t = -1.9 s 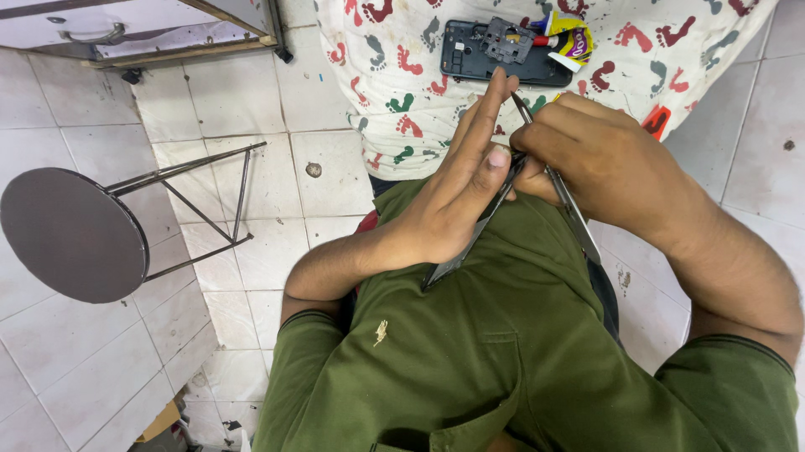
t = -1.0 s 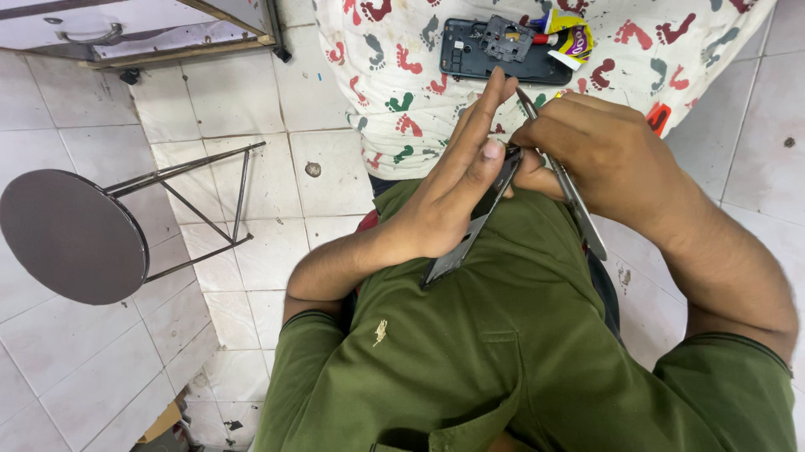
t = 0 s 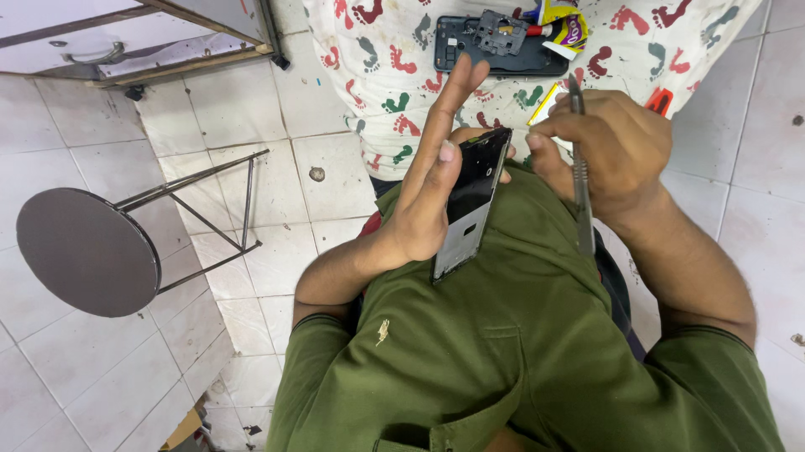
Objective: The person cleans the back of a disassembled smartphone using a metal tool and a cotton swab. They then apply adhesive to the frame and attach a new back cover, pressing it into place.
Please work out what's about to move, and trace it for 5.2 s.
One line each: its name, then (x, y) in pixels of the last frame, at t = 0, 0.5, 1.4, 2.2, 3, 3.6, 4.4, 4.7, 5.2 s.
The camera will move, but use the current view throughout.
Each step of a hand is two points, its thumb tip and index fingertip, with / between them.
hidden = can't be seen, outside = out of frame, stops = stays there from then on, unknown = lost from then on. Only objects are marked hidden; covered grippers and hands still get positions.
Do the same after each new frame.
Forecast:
black and silver phone frame: (470, 207) (477, 207) (486, 197) (454, 191) (414, 219) (516, 197) (493, 220) (476, 238) (469, 263)
metal scalpel: (581, 169) (551, 170) (587, 179) (576, 170) (619, 279) (629, 140) (610, 221) (622, 244) (661, 239)
left hand: (446, 144)/(453, 69) (460, 175)/(491, 137) (477, 215)/(505, 160) (378, 136)/(440, 115) (219, 163)/(316, 141) (511, 127)/(577, 175) (460, 142)/(542, 187) (462, 152)/(544, 210) (482, 186)/(534, 257)
right hand: (531, 129)/(543, 122) (510, 131)/(519, 119) (522, 161)/(520, 141) (510, 166)/(501, 141) (553, 297)/(539, 249) (546, 138)/(532, 119) (524, 174)/(538, 160) (538, 199)/(546, 180) (541, 219)/(537, 201)

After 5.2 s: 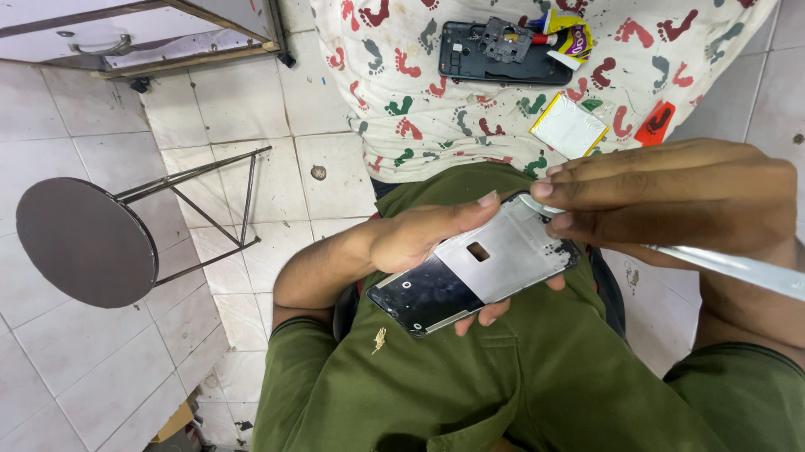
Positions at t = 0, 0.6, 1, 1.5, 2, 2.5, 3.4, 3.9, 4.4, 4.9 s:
black and silver phone frame: (475, 267) (479, 263) (477, 261) (477, 262) (475, 262) (470, 264) (470, 265) (473, 267) (474, 241) (468, 213)
metal scalpel: (673, 250) (640, 288) (615, 286) (617, 288) (628, 274) (655, 257) (673, 212) (678, 199) (580, 211) (573, 153)
left hand: (492, 190)/(540, 264) (490, 184)/(555, 240) (490, 184)/(546, 261) (490, 188)/(544, 234) (489, 189)/(551, 201) (491, 192)/(543, 254) (501, 192)/(556, 247) (500, 193)/(561, 247) (493, 168)/(532, 189) (507, 161)/(517, 153)
right hand: (552, 225)/(549, 207) (579, 255)/(570, 218) (554, 244)/(550, 214) (555, 246)/(549, 218) (546, 235)/(545, 217) (555, 238)/(550, 216) (554, 219)/(567, 204) (574, 186)/(586, 171) (531, 181)/(539, 157) (519, 160)/(534, 137)

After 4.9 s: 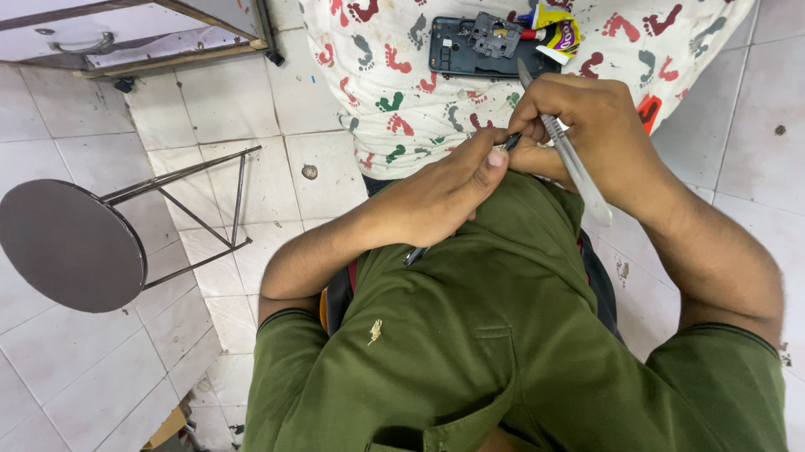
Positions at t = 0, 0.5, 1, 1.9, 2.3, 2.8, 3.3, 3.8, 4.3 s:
black and silver phone frame: (459, 207) (454, 212) (462, 200) (442, 200) (457, 237) (469, 266) (462, 235) (451, 243) (451, 245)
metal scalpel: (562, 144) (627, 176) (546, 175) (631, 156) (643, 188) (680, 249) (587, 276) (632, 264) (630, 269)
left hand: (496, 153)/(507, 146) (444, 112)/(532, 167) (476, 161)/(500, 136) (402, 132)/(500, 124) (394, 141)/(538, 162) (370, 216)/(552, 184) (395, 188)/(509, 153) (397, 171)/(514, 171) (398, 175)/(514, 174)
right hand: (509, 153)/(523, 129) (547, 131)/(545, 128) (507, 150)/(504, 128) (575, 120)/(561, 117) (610, 141)/(594, 106) (596, 199)/(652, 158) (528, 228)/(549, 207) (537, 221)/(567, 212) (536, 223)/(557, 202)

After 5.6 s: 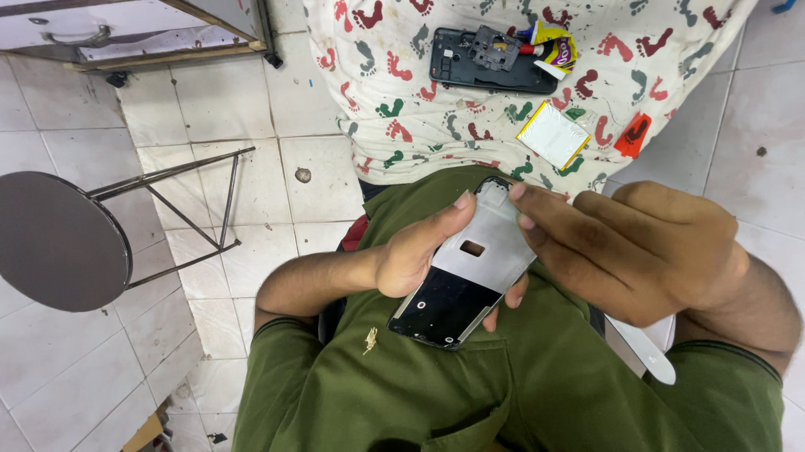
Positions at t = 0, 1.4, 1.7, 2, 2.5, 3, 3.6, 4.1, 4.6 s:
black and silver phone frame: (468, 264) (460, 261) (459, 261) (462, 260) (470, 262) (467, 256) (410, 189) (421, 179) (438, 169)
metal scalpel: (610, 320) (647, 299) (655, 290) (628, 291) (617, 279) (616, 264) (535, 132) (529, 136) (521, 142)
left hand: (460, 193)/(525, 248) (425, 202)/(518, 194) (428, 198)/(523, 191) (438, 195)/(525, 212) (454, 190)/(525, 231) (459, 184)/(525, 239) (339, 122)/(434, 76) (279, 128)/(451, 30) (379, 169)/(433, 91)
right hand: (557, 223)/(554, 227) (549, 223)/(572, 227) (538, 216)/(577, 236) (534, 216)/(562, 229) (535, 210)/(544, 217) (513, 197)/(530, 197) (546, 152)/(541, 143) (543, 152)/(546, 126) (490, 178)/(537, 119)

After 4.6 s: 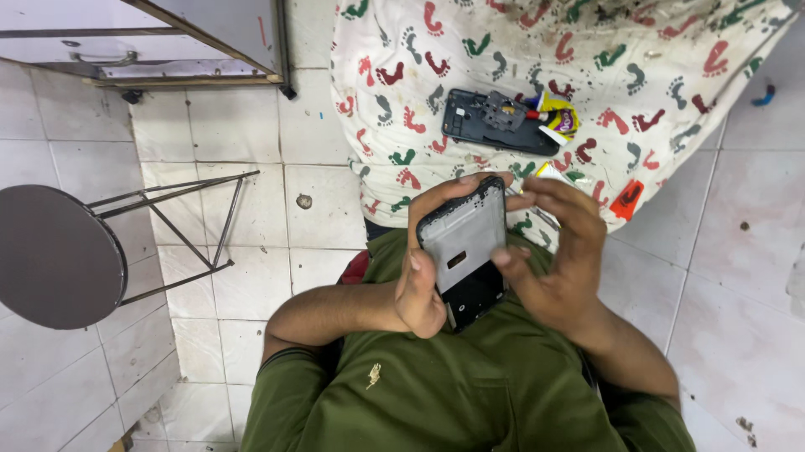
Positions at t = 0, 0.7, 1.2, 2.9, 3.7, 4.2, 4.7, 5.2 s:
black and silver phone frame: (465, 255) (457, 267) (457, 276) (443, 248) (451, 260) (445, 258) (441, 255) (435, 252)
cream and orange toothbrush: hidden hidden hidden hidden (540, 208) (571, 223) (531, 211) (533, 214)
left hand: (413, 253)/(463, 179) (413, 243)/(448, 203) (423, 271)/(459, 227) (388, 210)/(430, 173) (409, 184)/(499, 178) (409, 190)/(494, 186) (408, 190)/(489, 185) (400, 193)/(482, 191)
right hand: (503, 251)/(552, 205) (492, 277)/(495, 238) (486, 245)/(494, 249) outside (566, 218)/(595, 224) (586, 229)/(613, 234) (543, 215)/(574, 219) (545, 217)/(575, 221)

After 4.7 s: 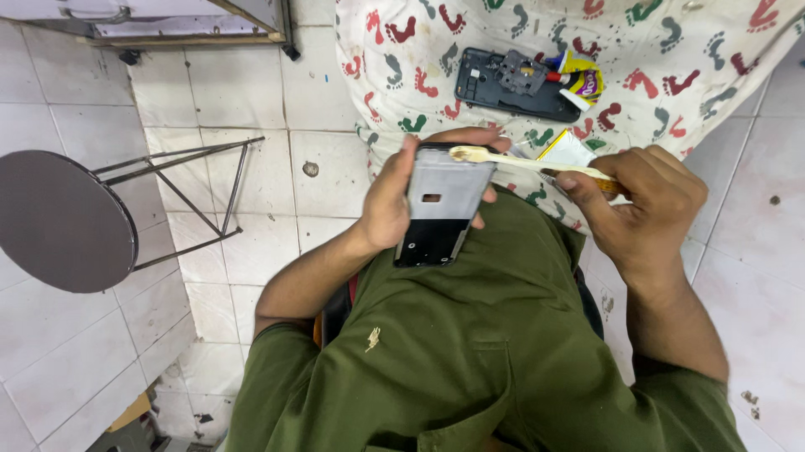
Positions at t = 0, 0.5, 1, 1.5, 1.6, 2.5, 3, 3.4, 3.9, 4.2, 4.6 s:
black and silver phone frame: (443, 207) (436, 204) (425, 202) (447, 222) (450, 216) (441, 221) (423, 198) (365, 131) (367, 128) (405, 140) (371, 106)
cream and orange toothbrush: (538, 166) (540, 169) (543, 157) (483, 150) (480, 151) (436, 181) (524, 81) (481, 174) (474, 177) (471, 149) (482, 156)
left hand: (408, 135)/(494, 135) (400, 140)/(487, 142) (405, 129)/(487, 134) (450, 127)/(515, 182) (437, 119)/(514, 176) (420, 108)/(509, 163) (395, 113)/(464, 136) (278, 116)/(320, 65) (285, 112)/(336, 58) (315, 127)/(372, 71) (272, 95)/(328, 35)
right hand: (551, 170)/(584, 174) (553, 171)/(585, 176) (566, 158)/(600, 152) (493, 149)/(513, 101) (486, 149)/(507, 95) (462, 165)/(473, 118) (526, 102)/(565, 76) (532, 202)/(519, 180) (505, 207)/(481, 176) (511, 193)/(488, 161) (513, 189)/(495, 160)

